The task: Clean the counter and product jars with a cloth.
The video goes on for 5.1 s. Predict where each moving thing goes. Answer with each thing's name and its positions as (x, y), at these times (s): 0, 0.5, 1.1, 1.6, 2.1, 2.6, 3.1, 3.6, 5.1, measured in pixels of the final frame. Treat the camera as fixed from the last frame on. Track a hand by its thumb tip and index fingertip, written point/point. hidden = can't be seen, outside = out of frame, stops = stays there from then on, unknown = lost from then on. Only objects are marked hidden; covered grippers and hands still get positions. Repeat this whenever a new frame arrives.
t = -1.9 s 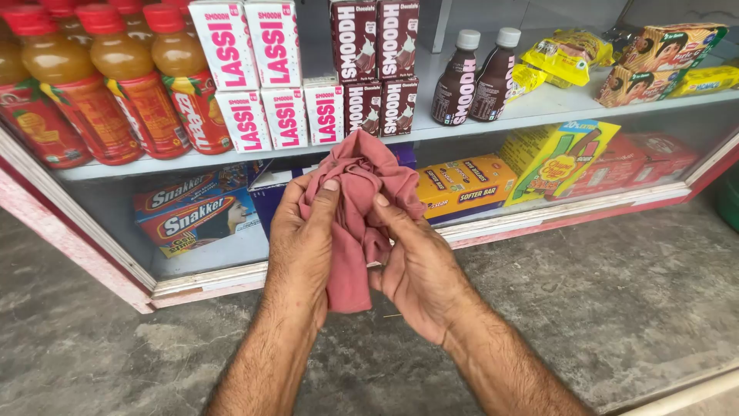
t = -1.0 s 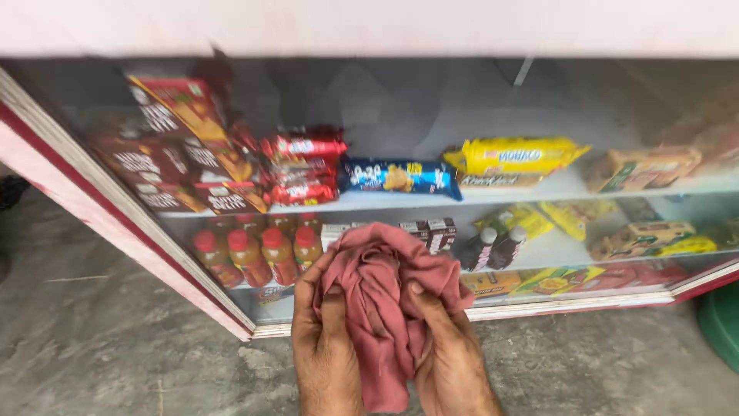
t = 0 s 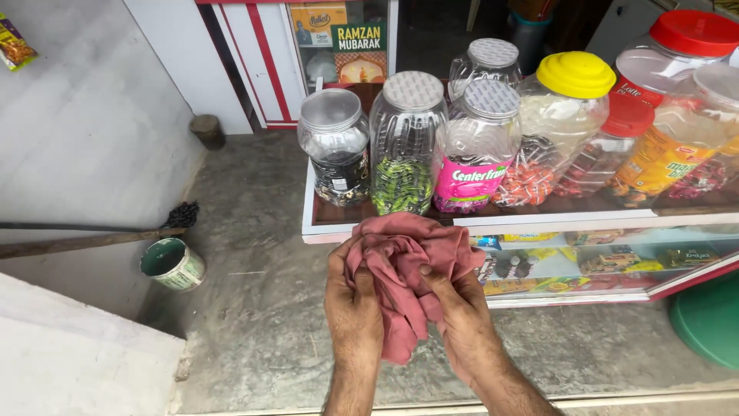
pink cloth: (406, 272) (366, 188) (320, 73) (264, 54) (283, 34) outside outside (381, 14) (433, 131)
left hand: (363, 264)/(360, 236) (338, 178)/(329, 165) (279, 78)/(269, 46) (234, 35)/(222, 6) (254, 31)/outside outside outside outside/(410, 8) (421, 127)/(455, 129)
right hand: (429, 272)/(421, 248) (374, 207)/(377, 184) (339, 86)/(360, 55) (283, 69)/(309, 51) (297, 26)/(308, 38) outside outside (386, 9)/(403, 7) (420, 128)/(438, 127)

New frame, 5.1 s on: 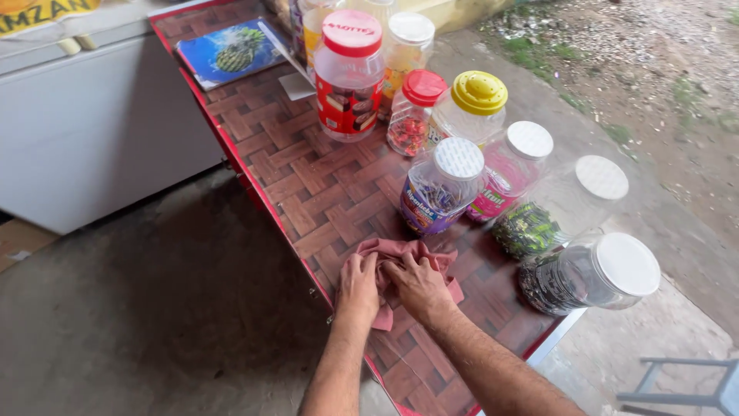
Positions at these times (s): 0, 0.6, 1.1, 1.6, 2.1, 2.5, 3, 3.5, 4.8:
left hand: (376, 295)/(374, 251) (383, 301)/(380, 250) (386, 303)/(381, 249) (387, 306)/(382, 251) (387, 304)/(382, 250) (388, 303)/(380, 251) (389, 303)/(380, 251) (387, 302)/(383, 246) (385, 290)/(381, 244)
right hand: (400, 285)/(388, 267) (403, 299)/(386, 269) (401, 305)/(382, 269) (398, 302)/(382, 263) (391, 301)/(381, 265) (395, 300)/(381, 265) (397, 298)/(382, 264) (394, 297)/(384, 263) (386, 297)/(384, 254)

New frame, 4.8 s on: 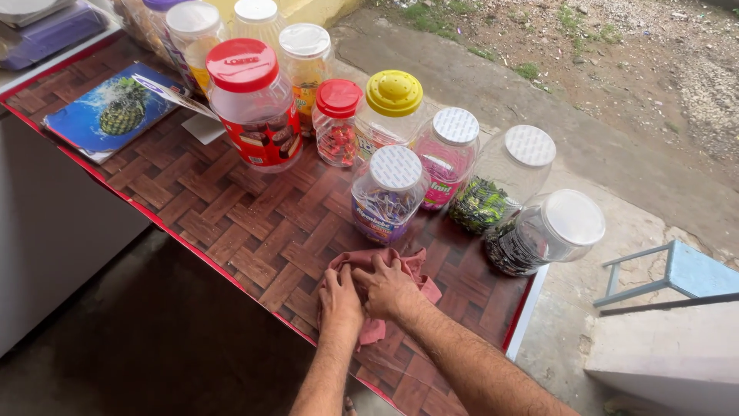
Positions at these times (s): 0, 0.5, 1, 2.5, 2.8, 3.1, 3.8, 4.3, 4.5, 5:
pink cloth: (373, 283) (376, 284) (375, 285) (385, 269) (380, 270) (382, 267) (389, 270) (391, 273) (395, 271) (411, 282)
left hand: (364, 305)/(344, 262) (362, 305)/(347, 265) (369, 318)/(346, 266) (365, 277)/(360, 257) (366, 280)/(364, 254) (361, 277)/(360, 257) (365, 280)/(360, 258) (362, 282)/(363, 260) (363, 290)/(364, 266) (383, 306)/(389, 268)
right hand: (368, 312)/(351, 271) (368, 312)/(354, 275) (368, 324)/(358, 276) (371, 304)/(369, 282) (375, 293)/(371, 273) (371, 295)/(377, 271) (369, 302)/(374, 267) (372, 296)/(376, 272) (369, 299)/(372, 280) (397, 294)/(401, 283)

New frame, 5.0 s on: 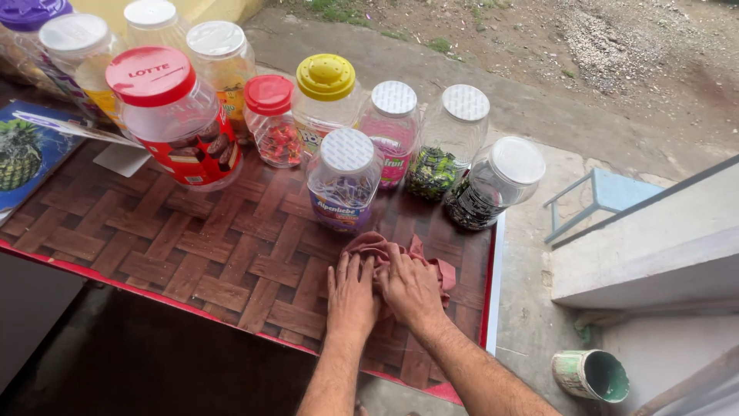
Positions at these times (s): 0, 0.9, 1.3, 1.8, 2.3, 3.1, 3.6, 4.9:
pink cloth: (395, 260) (390, 235) (394, 228) (396, 231) (375, 226) (414, 195) (397, 196) (427, 223)
left hand: (373, 291)/(370, 253) (382, 271)/(373, 241) (385, 271)/(374, 238) (383, 273)/(374, 240) (379, 273)/(368, 241) (403, 241)/(400, 213) (385, 242)/(383, 213) (406, 247)/(400, 226)
right hand: (384, 275)/(385, 263) (388, 272)/(385, 243) (389, 269)/(384, 239) (390, 272)/(385, 242) (383, 272)/(379, 241) (406, 245)/(411, 217) (393, 241)/(399, 215) (399, 269)/(399, 240)

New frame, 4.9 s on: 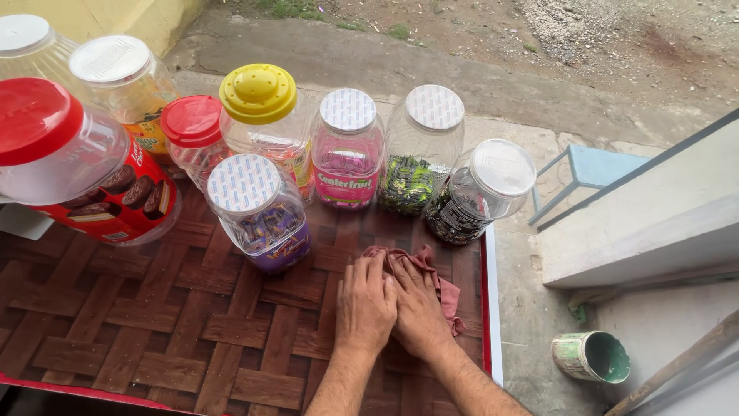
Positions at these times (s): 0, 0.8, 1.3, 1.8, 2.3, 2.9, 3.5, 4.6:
pink cloth: (410, 283) (431, 281) stops
clear jar of black candies: (478, 193) (478, 193) (478, 193) (480, 190) (477, 192) (419, 218) (253, 230) (218, 216)
left hand: (390, 278)/(380, 253) (396, 232)/(376, 194) (408, 242)/(390, 205) (462, 231)/(428, 187) (480, 226)/(424, 186) (424, 241)/(370, 208) (272, 244)/(223, 229) (398, 179)/(377, 152)
right hand: (385, 300)/(381, 267) (384, 255)/(396, 227) (400, 262)/(415, 248) (450, 229)/(502, 213) (442, 221)/(498, 212) (385, 248)/(456, 217) (279, 278)/(321, 208) (411, 191)/(455, 160)

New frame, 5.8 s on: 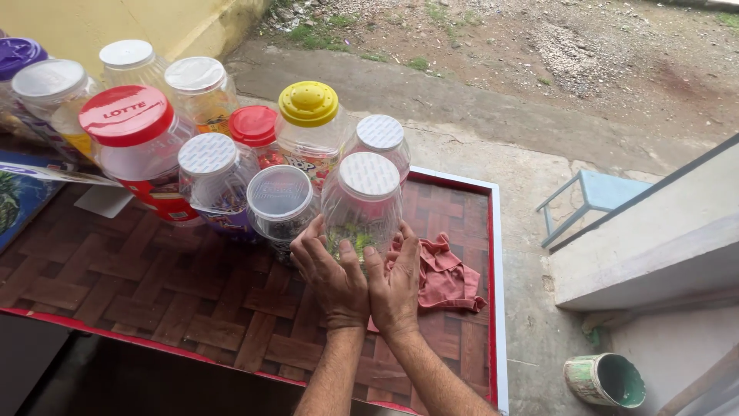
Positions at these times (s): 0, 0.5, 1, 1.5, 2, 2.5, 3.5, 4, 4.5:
pink cloth: (441, 277) (429, 272) (426, 267) (438, 225) (445, 204) (444, 217) (452, 207) (452, 193) (449, 211)
tall clear jar of green candies: (361, 210) (331, 211) stops
left hand: (349, 243)/(321, 219) (343, 262)/(328, 253) (413, 281)/(414, 255) (426, 242)/(422, 218) (438, 216)/(434, 193) (438, 234)/(435, 211) (440, 221)/(438, 198) (442, 207)/(435, 187) (437, 225)/(432, 203)
right hand: (367, 250)/(399, 223) (394, 260)/(398, 245) (422, 277)/(423, 256) (427, 245)/(430, 215) (435, 222)/(439, 199) (436, 236)/(444, 209) (440, 228)/(444, 202) (440, 218)/(444, 195) (436, 235)/(442, 211)

